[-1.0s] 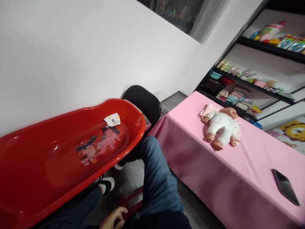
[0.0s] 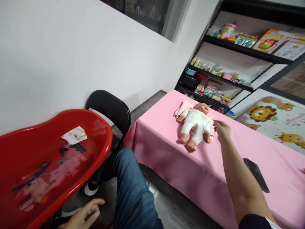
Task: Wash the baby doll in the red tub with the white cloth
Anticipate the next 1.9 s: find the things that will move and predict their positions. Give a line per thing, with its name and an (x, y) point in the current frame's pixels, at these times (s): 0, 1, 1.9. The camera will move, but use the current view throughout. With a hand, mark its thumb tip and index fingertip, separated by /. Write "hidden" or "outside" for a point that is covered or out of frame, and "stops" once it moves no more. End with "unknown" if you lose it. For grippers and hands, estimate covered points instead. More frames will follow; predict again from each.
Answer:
left hand: (102, 207)/(104, 201) (195, 121)/(186, 116) (195, 122)/(186, 119)
right hand: (213, 123)/(213, 121) (212, 112)/(200, 113) (212, 106)/(203, 104)

